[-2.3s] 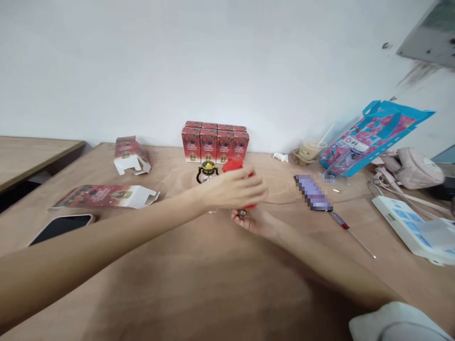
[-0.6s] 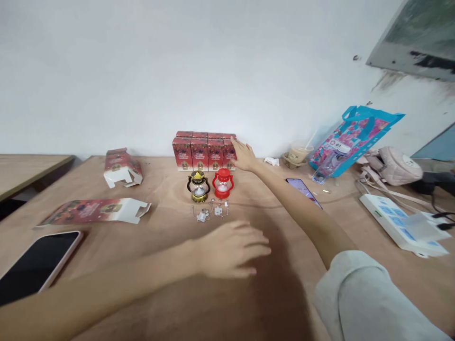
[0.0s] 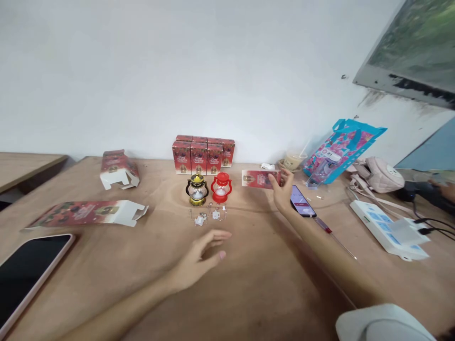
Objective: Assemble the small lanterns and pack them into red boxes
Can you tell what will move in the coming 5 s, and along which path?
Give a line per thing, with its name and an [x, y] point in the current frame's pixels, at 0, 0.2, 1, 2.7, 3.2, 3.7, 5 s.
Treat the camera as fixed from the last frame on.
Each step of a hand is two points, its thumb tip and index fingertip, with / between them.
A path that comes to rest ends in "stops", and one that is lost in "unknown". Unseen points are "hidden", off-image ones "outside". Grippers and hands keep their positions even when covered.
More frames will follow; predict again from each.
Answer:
red cardboard lantern box: [262, 179] [255, 202] [206, 235] hidden [191, 185] [193, 185] [183, 183]
left hand: [226, 252]/[231, 238] [211, 232]/[207, 218] [193, 228]/[194, 215] unknown
right hand: [271, 175]/[281, 169] [273, 200]/[273, 195] [233, 235]/[231, 220] [255, 169]/[254, 172] [236, 168]/[235, 170] [207, 198]/[222, 193] [214, 215]/[204, 182]

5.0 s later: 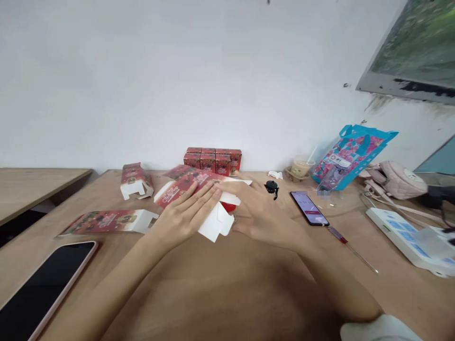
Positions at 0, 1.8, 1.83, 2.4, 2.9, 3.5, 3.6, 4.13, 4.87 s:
red cardboard lantern box: [198, 192] [141, 196] stops
small black lantern: [272, 189] [256, 206] [252, 209] [210, 193] [214, 197] [213, 204] [211, 202] [210, 206] [213, 203]
thin wire lantern handle: hidden hidden hidden [214, 179] [216, 183] [223, 185] [217, 185] [235, 189] [216, 196]
left hand: [207, 209]/[227, 196] [181, 191]/[184, 190] [181, 191]/[184, 190] [220, 208]/[214, 197] [222, 219]/[218, 204] [220, 226]/[218, 205] [220, 219]/[216, 202] [209, 224]/[212, 203] [224, 222]/[218, 214]
right hand: [225, 222]/[216, 192] [260, 190]/[257, 191] [257, 192]/[253, 193] [222, 212]/[224, 202] [223, 209]/[226, 209] [244, 191]/[237, 195] [239, 196]/[233, 200] [244, 192]/[239, 194] [229, 214]/[224, 207]

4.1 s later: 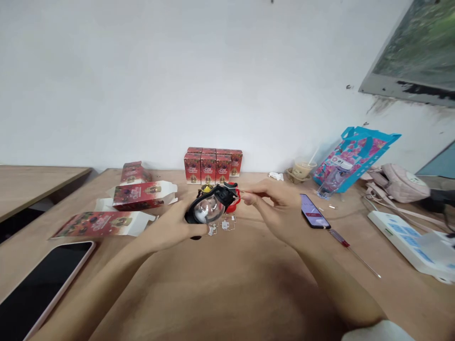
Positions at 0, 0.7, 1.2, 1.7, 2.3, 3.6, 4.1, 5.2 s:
small black lantern: [210, 207] [213, 205] [222, 216] [207, 207] [190, 198] [212, 223] [218, 223] [223, 233]
thin wire lantern handle: [236, 190] [215, 197] [244, 186] hidden hidden [245, 220] stops
small white battery cover: hidden hidden hidden hidden hidden [216, 223] [226, 222] [230, 233]
left hand: [209, 227]/[212, 205] [224, 225]/[218, 216] [224, 235]/[225, 208] unknown
right hand: [246, 194]/[240, 196] [229, 217]/[224, 209] [257, 182]/[254, 182] [238, 194]/[235, 200] [253, 207]/[254, 211] [252, 204]/[251, 204] [251, 212]/[248, 213] [237, 236]/[233, 236]

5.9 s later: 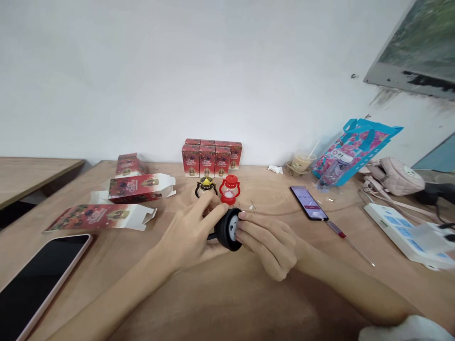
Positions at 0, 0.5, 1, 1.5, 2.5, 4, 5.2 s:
small black lantern: [226, 228] [226, 228] [226, 230] [227, 231] [222, 218] [224, 224] [248, 207]
small white battery cover: [234, 228] [234, 228] [233, 230] [235, 228] [248, 208] hidden hidden
left hand: [229, 233]/[230, 210] [231, 234]/[230, 212] [232, 235]/[233, 216] [225, 241]/[232, 219] [220, 224]/[224, 212] [224, 235]/[225, 225] [254, 221]/[259, 219]
right hand: [248, 242]/[235, 235] [242, 240]/[235, 236] [239, 234]/[236, 229] [242, 239]/[237, 237] [246, 202]/[245, 204] [236, 222]/[234, 223] unknown

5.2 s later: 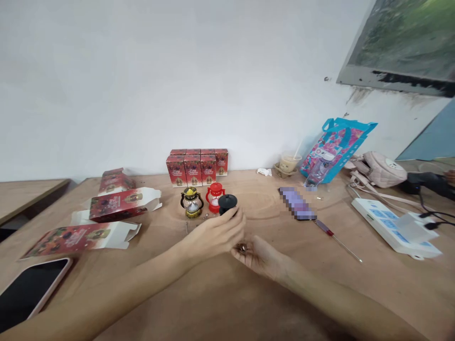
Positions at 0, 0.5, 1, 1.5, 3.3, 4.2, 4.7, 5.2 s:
small black lantern: [228, 216] [189, 215] [229, 192] [243, 187] [229, 191] stops
red cardboard lantern box: [222, 162] [222, 162] [222, 162] [222, 162] [253, 218] [200, 248] [204, 252] [196, 237]
left hand: [236, 230]/[243, 226] [194, 220]/[192, 205] [227, 196]/[240, 197] [254, 277]/[263, 241] [203, 245]/[205, 226] [183, 246]/[181, 236] [192, 269]/[181, 243] [180, 249]/[171, 234]

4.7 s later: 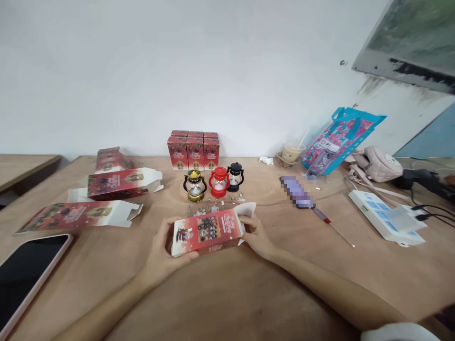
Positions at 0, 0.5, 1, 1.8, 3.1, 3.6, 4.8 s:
red cardboard lantern box: [208, 232] [198, 219] [189, 214] [159, 196] [156, 175] [159, 185] [107, 153]
small red lantern: hidden [247, 197] [256, 176] stops
left hand: [197, 247]/[184, 223] [184, 228]/[174, 215] unknown
right hand: [232, 229]/[228, 227] [265, 189]/[266, 195] [260, 162]/[262, 164] [200, 215]/[210, 200] [213, 200]/[206, 199] [205, 199]/[209, 193] [273, 160]/[270, 152]

